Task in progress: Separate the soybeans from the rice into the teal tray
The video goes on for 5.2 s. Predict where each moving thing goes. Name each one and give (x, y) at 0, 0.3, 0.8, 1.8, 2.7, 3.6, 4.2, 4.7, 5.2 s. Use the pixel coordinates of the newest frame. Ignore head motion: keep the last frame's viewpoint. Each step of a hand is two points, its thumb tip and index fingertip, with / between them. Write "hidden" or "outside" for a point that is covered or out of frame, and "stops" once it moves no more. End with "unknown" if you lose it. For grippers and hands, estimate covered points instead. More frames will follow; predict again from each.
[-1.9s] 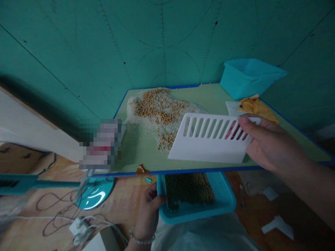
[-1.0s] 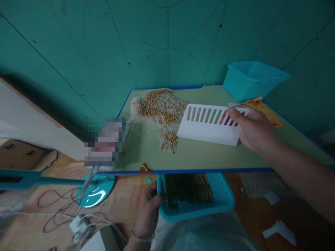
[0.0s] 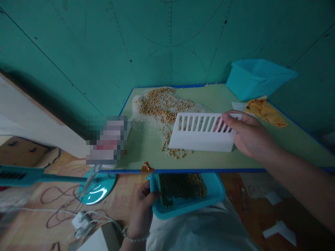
white slotted plastic scraper: (204, 132) (203, 139) (203, 145) (204, 122) (183, 134) (180, 147) (180, 153) (183, 150) (179, 133)
teal tray with beans: (186, 194) (189, 194) (190, 194) (186, 194) (173, 194) (172, 194) (173, 193) (174, 193) (189, 197)
left hand: (161, 193)/(161, 183) (163, 194)/(164, 184) (164, 194)/(165, 184) (160, 195)/(160, 185) (147, 193)/(147, 182) (145, 193)/(145, 184) (147, 193)/(147, 181) (149, 194)/(148, 184) (163, 197)/(164, 188)
right hand: (221, 114)/(224, 120) (222, 121)/(223, 128) (223, 127)/(222, 133) (224, 108)/(224, 113) (197, 119)/(196, 125) (195, 131)/(192, 136) (198, 137)/(194, 142) (201, 134)/(200, 139) (191, 119)/(191, 125)

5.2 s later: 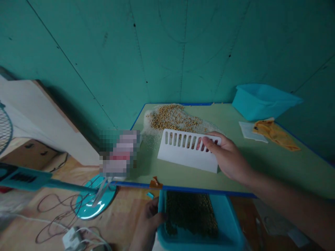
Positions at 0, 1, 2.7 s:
white slotted plastic scraper: (189, 150) (196, 125) (224, 127)
teal tray with beans: (198, 221) (203, 217) (216, 225)
left hand: (169, 217)/(171, 208) (172, 219)/(175, 210) (180, 209)/(179, 209)
right hand: (201, 138)/(200, 143) (210, 135)/(207, 131) (235, 129)/(235, 122)

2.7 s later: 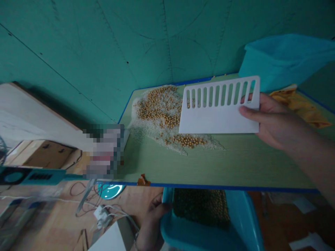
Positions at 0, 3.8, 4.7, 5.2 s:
white slotted plastic scraper: (220, 108) (226, 142) (222, 152) (221, 159)
teal tray with beans: (209, 220) (207, 208) (205, 212) (205, 209)
left hand: (171, 204)/(170, 204) (166, 184)/(165, 173) (162, 184)/(171, 178) (163, 184)/(170, 180)
right hand: (236, 109)/(236, 99) (250, 138)/(247, 138) (244, 150)/(242, 145) (245, 154)/(238, 147)

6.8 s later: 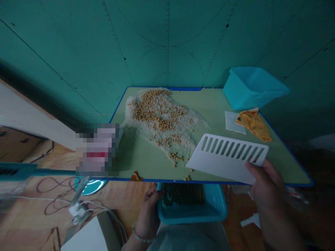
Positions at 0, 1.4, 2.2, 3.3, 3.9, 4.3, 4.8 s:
white slotted plastic scraper: hidden (210, 163) (211, 131) (241, 150) (231, 161) (219, 171) (215, 137)
teal tray with beans: (191, 202) hidden (185, 201) (191, 202) (196, 201) (204, 206) (186, 207)

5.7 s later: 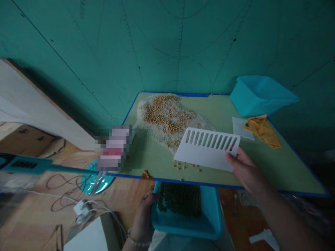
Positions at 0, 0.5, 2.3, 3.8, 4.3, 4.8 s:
white slotted plastic scraper: (207, 149) (206, 154) (193, 142) (203, 144) (205, 145) (203, 150)
right hand: (224, 151)/(221, 145) (225, 156)/(221, 150) (209, 146)/(208, 142) (220, 149)/(218, 143) (220, 148)/(218, 143) (221, 152)/(216, 147)

